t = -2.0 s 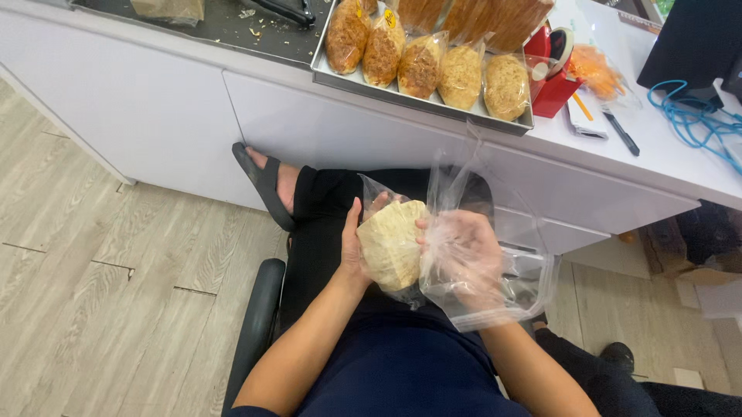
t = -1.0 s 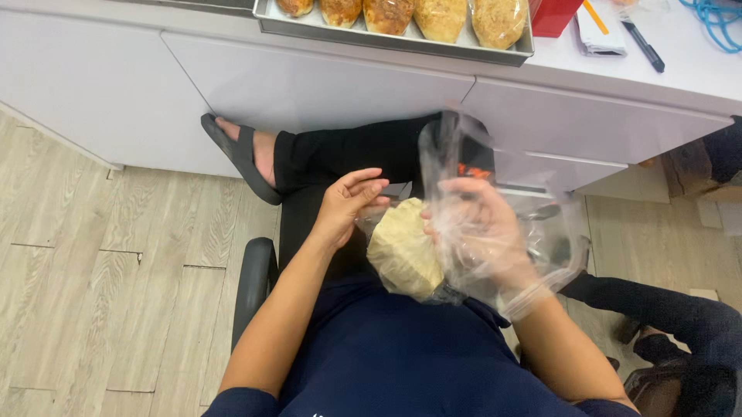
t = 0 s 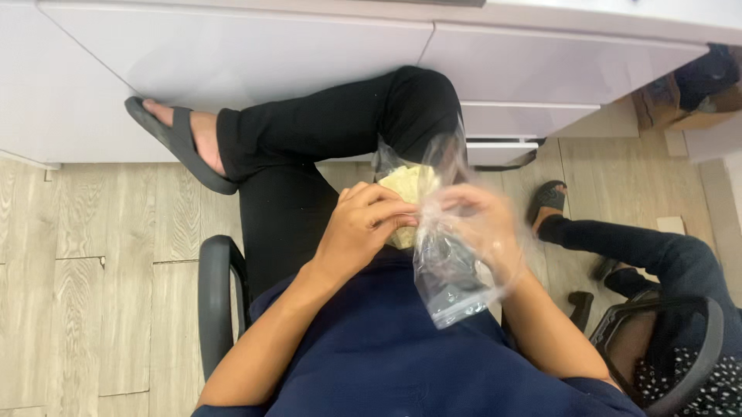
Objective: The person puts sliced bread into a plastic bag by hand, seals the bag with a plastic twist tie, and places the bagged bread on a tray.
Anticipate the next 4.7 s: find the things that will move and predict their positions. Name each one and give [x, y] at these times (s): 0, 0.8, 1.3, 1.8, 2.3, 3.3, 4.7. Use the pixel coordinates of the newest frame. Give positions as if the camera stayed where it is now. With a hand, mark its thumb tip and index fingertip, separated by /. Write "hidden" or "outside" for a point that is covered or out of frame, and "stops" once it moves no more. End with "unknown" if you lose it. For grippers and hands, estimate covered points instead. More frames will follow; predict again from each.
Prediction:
clear plastic bag of sliced bread: [414, 203] [409, 213] [403, 208] [396, 219] [352, 209] [255, 263] [302, 218]
orange twist tie: hidden hidden hidden outside [429, 93] hidden [263, 192]
left hand: [415, 218]/[416, 211] [409, 231]/[407, 229] [409, 227]/[405, 220] [400, 242]/[407, 246] [342, 212]/[347, 200] [256, 262]/[257, 239] [296, 210]/[296, 169]
right hand: [419, 219]/[429, 195] [427, 229]/[431, 220] [447, 209]/[448, 205] outside [469, 127]/[459, 116] [282, 264]/[270, 246] [307, 217]/[309, 197]

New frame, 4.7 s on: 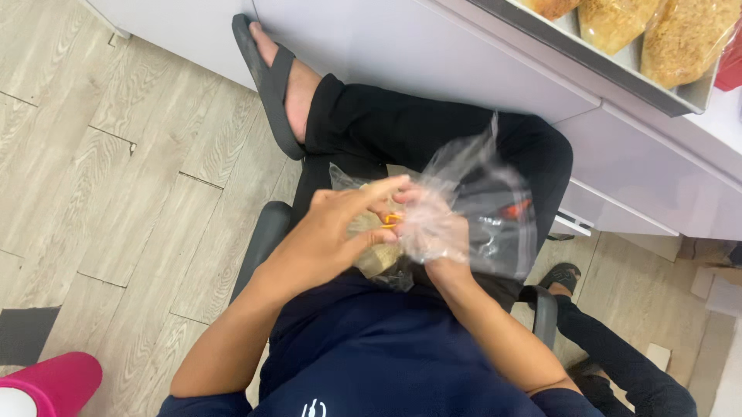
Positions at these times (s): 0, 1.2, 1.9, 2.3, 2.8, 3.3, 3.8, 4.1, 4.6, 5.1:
clear plastic bag of sliced bread: [388, 237] [374, 237] [363, 223] [372, 208] [343, 236] [338, 247] [338, 214] [331, 227] [377, 265] [385, 266]
orange twist tie: [392, 219] hidden [366, 205] [362, 201] [311, 232] [306, 241] [309, 212] [294, 235] [362, 328] [380, 324]
left hand: [398, 238]/[413, 193] [390, 218]/[383, 219] [357, 199]/[356, 188] [327, 168]/[336, 153] [336, 179]/[345, 174] [338, 184]/[345, 181] [288, 168]/[305, 153] [296, 172]/[328, 169] [370, 197]/[373, 188] [353, 187]/[365, 203]
right hand: [388, 234]/[395, 212] [388, 224]/[399, 219] [436, 201]/[418, 157] [404, 189]/[393, 165] [372, 200]/[381, 205] [376, 182]/[368, 189] [375, 185]/[368, 179] [386, 201]/[382, 178] [415, 197]/[382, 194] [393, 195]/[386, 202]

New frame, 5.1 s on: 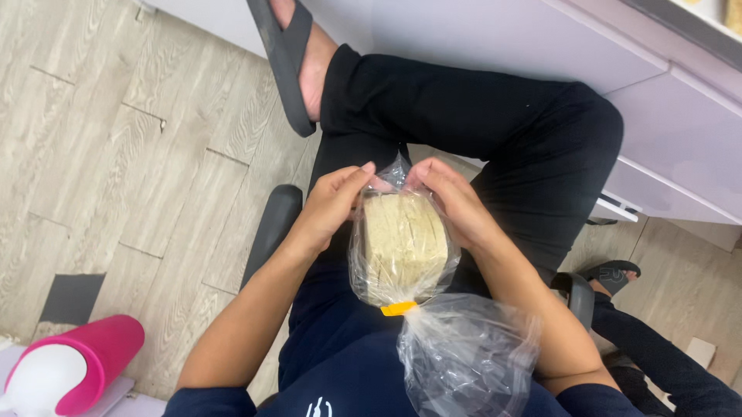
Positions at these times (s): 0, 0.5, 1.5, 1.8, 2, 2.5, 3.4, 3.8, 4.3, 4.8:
clear plastic bag of sliced bread: [405, 248] [399, 237] [399, 252] [399, 252] [400, 251] [399, 242] [457, 223] [496, 187] [513, 170] [499, 192]
orange twist tie: [398, 308] [392, 300] [385, 310] [386, 310] [389, 310] [391, 301] [510, 224] [560, 191] [598, 165] [560, 236]
left hand: [372, 164]/[384, 182] [380, 164]/[383, 168] [401, 192]/[388, 173] [394, 189]/[391, 160] [388, 187]/[386, 150] [356, 176]/[386, 191] [376, 155]/[404, 162] [447, 261]/[434, 229] [421, 222]/[438, 210] [384, 170]/[394, 174]
right hand: [415, 173]/[407, 180] [411, 158]/[408, 175] [405, 175]/[403, 156] [404, 178]/[402, 166] [403, 184]/[402, 163] [413, 183]/[397, 184] [474, 165]/[439, 198] [531, 155]/[501, 166] [524, 163]/[492, 164] [551, 178]/[491, 172]

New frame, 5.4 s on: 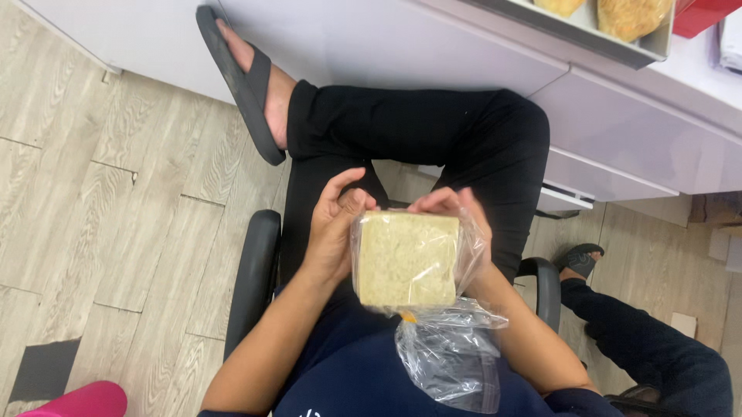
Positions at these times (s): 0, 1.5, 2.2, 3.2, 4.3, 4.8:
clear plastic bag of sliced bread: [408, 262] [387, 256] [377, 228] [361, 241] [366, 238] [370, 238]
orange twist tie: [408, 316] [363, 299] [375, 281] [355, 283] [359, 282] [369, 282]
left hand: [358, 193]/[359, 178] [346, 205]/[379, 207] [325, 212]/[335, 191] [342, 205]/[341, 201] [331, 195]/[313, 164] [334, 194]/[359, 193]
right hand: [470, 190]/[422, 205] [420, 187]/[423, 185] [416, 193]/[397, 180] [367, 182]/[364, 194] [345, 179]/[357, 193] [355, 191]/[340, 162]

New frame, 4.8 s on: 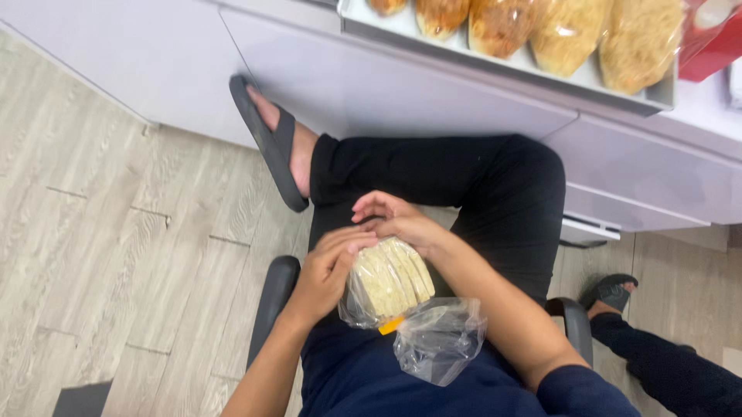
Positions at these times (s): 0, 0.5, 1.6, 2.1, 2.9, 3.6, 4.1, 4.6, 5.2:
clear plastic bag of sliced bread: [390, 281] [370, 274] [369, 280] [376, 276] [352, 258] [356, 254] [356, 254] [378, 269] [380, 265]
orange twist tie: [391, 326] [372, 320] [365, 328] [370, 322] [337, 297] [343, 292] [351, 292] [375, 312] [378, 312]
piece of clear tape: hidden hidden [714, 78] [556, 147] [361, 232] hidden hidden hidden hidden
left hand: [355, 243]/[379, 240] [333, 235]/[362, 236] [329, 235]/[362, 244] [333, 238]/[365, 237] [323, 237]/[352, 230] [327, 236]/[351, 219] [324, 236]/[349, 228] [324, 233]/[349, 227] [329, 232]/[349, 221]
right hand: [374, 234]/[359, 206] [394, 227]/[388, 226] outside/[733, 57] [512, 166]/[516, 176] [362, 222]/[373, 224] [354, 232]/[367, 228] [358, 245]/[362, 241] [363, 251]/[373, 242] [358, 236]/[349, 233]

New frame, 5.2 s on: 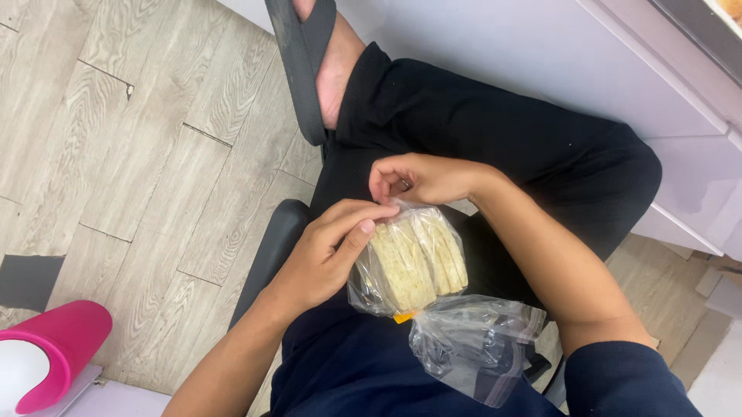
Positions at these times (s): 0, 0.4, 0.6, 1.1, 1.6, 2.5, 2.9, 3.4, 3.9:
clear plastic bag of sliced bread: [415, 261] [412, 260] [411, 259] [412, 256] [415, 259] [405, 261] [422, 308] [409, 289] [404, 287]
orange twist tie: [403, 317] [403, 315] [405, 314] [410, 309] [410, 312] [430, 257] [420, 255] [408, 253] [396, 251]
left hand: [370, 220]/[396, 206] [371, 225]/[397, 199] [362, 219]/[393, 199] [359, 219]/[374, 189] [370, 232]/[399, 224] [359, 204]/[365, 215] [427, 329]/[432, 251] [409, 264]/[409, 262] [419, 347]/[413, 230]
right hand: [387, 206]/[377, 200] [416, 164]/[400, 144] [408, 187]/[384, 163] [387, 206]/[357, 170] [382, 224]/[353, 205] [549, 243]/[457, 186] [499, 257]/[460, 265] [511, 285]/[461, 232] [405, 273]/[413, 246]

